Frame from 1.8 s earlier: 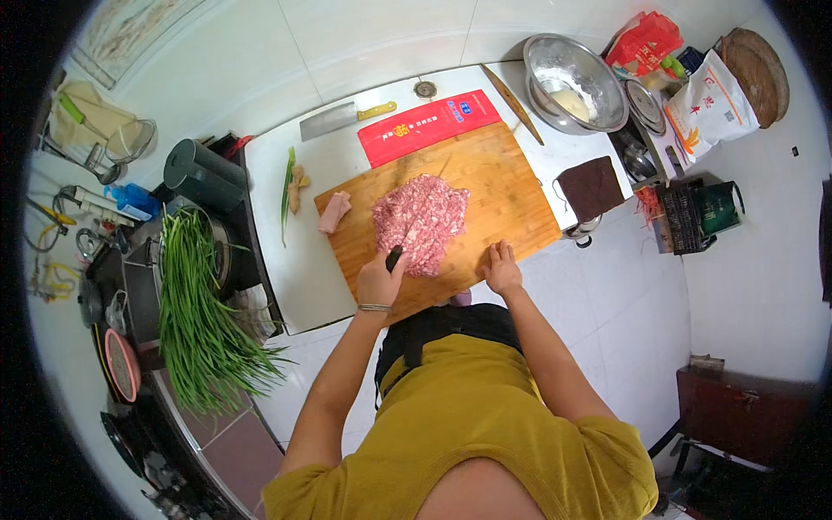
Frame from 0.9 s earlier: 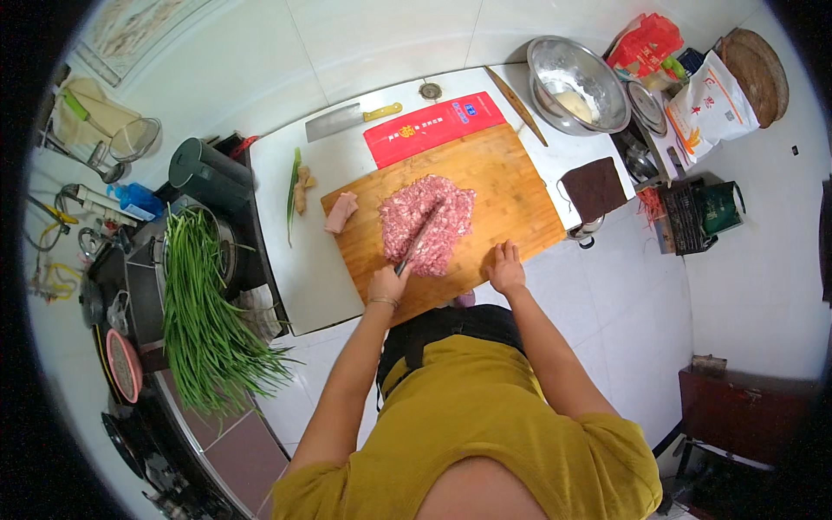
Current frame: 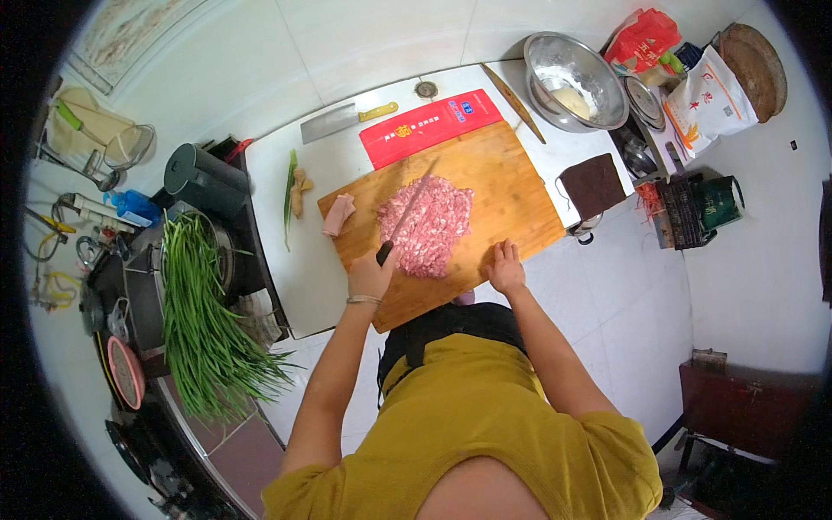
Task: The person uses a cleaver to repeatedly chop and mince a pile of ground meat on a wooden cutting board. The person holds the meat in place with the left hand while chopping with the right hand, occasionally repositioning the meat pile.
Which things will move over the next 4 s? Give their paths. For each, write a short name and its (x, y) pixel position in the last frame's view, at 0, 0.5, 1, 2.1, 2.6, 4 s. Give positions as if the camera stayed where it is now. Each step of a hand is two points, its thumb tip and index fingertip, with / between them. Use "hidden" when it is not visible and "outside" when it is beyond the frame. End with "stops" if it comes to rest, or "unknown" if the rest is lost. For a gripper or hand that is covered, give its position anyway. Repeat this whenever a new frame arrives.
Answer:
black-handled cleaver: (407, 212) (404, 215) (398, 219) (389, 214) (396, 200) (431, 229)
left hand: (399, 251)/(383, 261) (399, 248)/(384, 256) (388, 252)/(375, 261) (382, 245)/(369, 253) (388, 242)/(377, 251) (421, 264)/(404, 270)

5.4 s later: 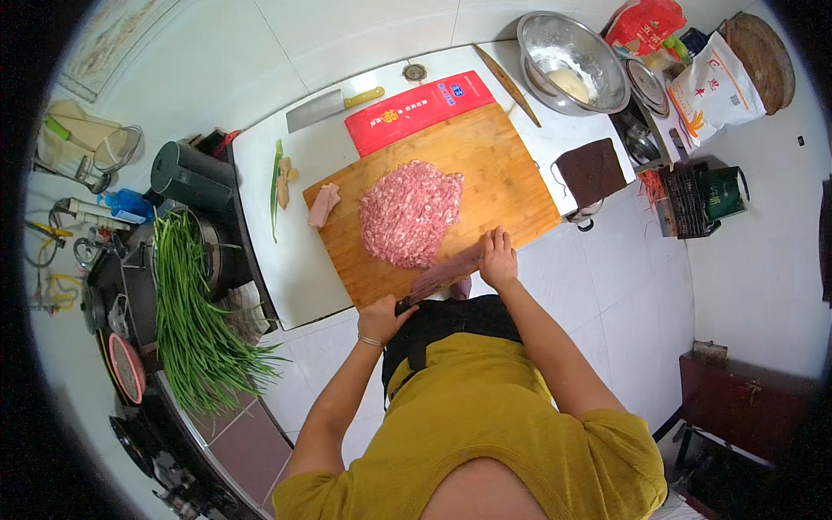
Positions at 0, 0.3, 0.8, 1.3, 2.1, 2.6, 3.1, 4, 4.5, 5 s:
black-handled cleaver: (441, 274) (438, 280) (426, 249) (404, 202) (398, 196) (406, 218) (407, 203) (394, 216) (399, 198) (410, 159)
left hand: (417, 309)/(393, 309) (413, 312)/(392, 311) (396, 280)/(376, 281) (388, 240)/(374, 252) (394, 246)/(383, 254) (399, 250)/(384, 257) (397, 242)/(383, 250) (386, 246)/(373, 260) (391, 230)/(375, 240) (401, 202)/(388, 213)

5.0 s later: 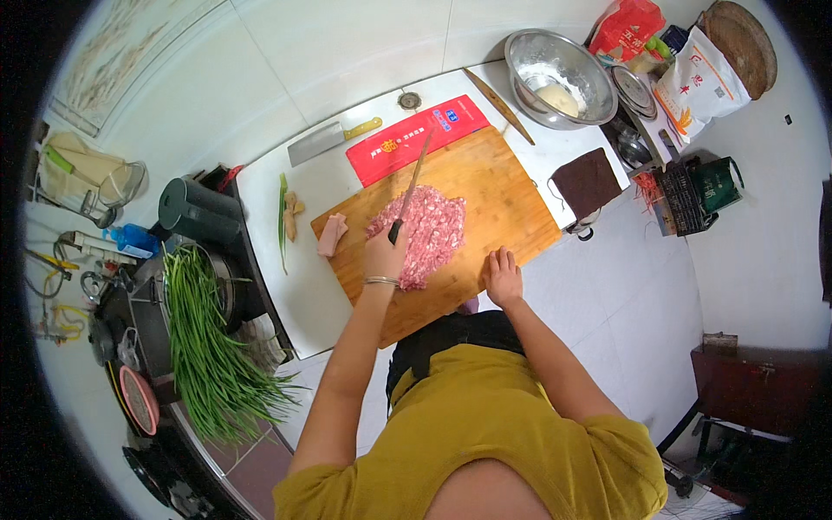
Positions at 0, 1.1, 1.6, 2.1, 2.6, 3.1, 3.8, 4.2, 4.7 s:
black-handled cleaver: (412, 187) (438, 208) (435, 225) (446, 210) (434, 207) (435, 229) (434, 231) (426, 227) (413, 203)
left hand: (406, 229)/(394, 241) (426, 253)/(410, 261) (430, 254)/(408, 267) (434, 248)/(419, 259) (426, 253)/(411, 259) (431, 258)/(411, 268) (425, 263)/(406, 276) (418, 253)/(401, 264) (405, 244)/(390, 257)

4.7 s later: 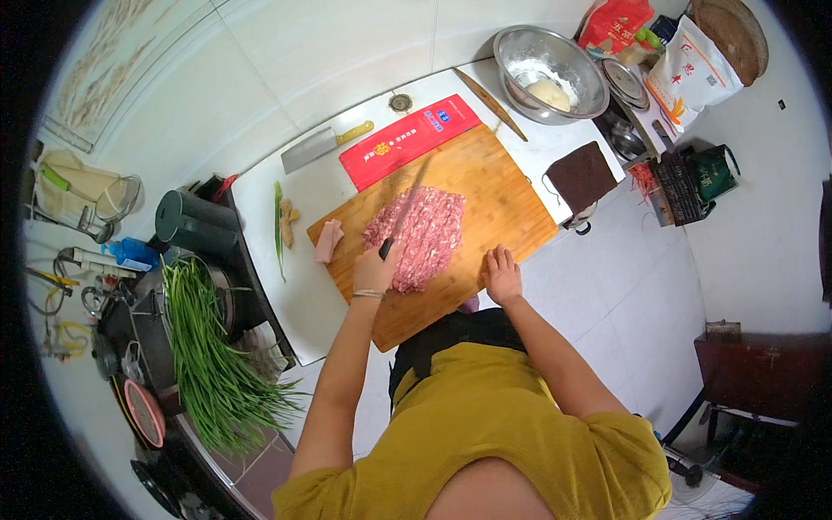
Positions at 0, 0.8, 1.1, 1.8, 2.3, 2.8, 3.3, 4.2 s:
black-handled cleaver: (407, 205) (389, 215) (407, 246) (397, 220) (384, 223) (365, 222) (366, 230) (363, 217)
left hand: (401, 246)/(387, 260) (374, 242)/(348, 241) (386, 271)/(364, 270) (397, 249)/(383, 263) (378, 258)/(365, 273) (367, 260)/(361, 274) (366, 261)/(352, 276) (364, 257)/(355, 270)

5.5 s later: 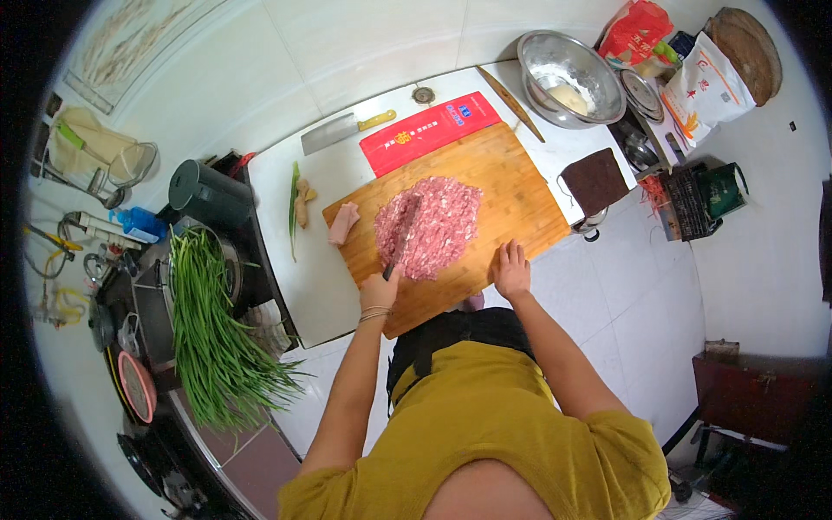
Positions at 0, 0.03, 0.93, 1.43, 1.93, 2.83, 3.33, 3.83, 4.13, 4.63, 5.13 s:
black-handled cleaver: (404, 234) (402, 229) (410, 186) (408, 213) (435, 191) (436, 223) (435, 207) (416, 229) (415, 227) (427, 258) (432, 255)
left hand: (397, 269)/(385, 282) (397, 265)/(385, 278) (409, 229)/(395, 243) (409, 240)/(395, 256) (431, 233)/(411, 248) (425, 247)/(411, 260) (428, 243)/(410, 255) (415, 267)/(407, 278) (410, 272)/(404, 282) (418, 287)/(404, 302) (428, 287)/(411, 299)

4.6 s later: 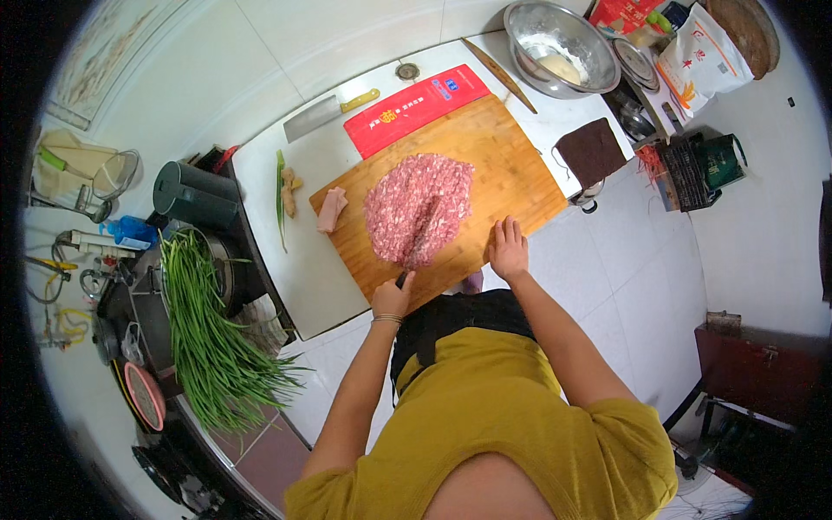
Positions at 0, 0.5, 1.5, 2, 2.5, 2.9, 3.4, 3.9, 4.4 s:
black-handled cleaver: (420, 240) (425, 237) (439, 223) (492, 212) (500, 202) (479, 190) (445, 193) (457, 212) (464, 207)
left hand: (412, 272)/(399, 287) (422, 271)/(406, 284) (432, 250)/(415, 264) (451, 255)/(449, 261) (396, 304)/(372, 271) stops

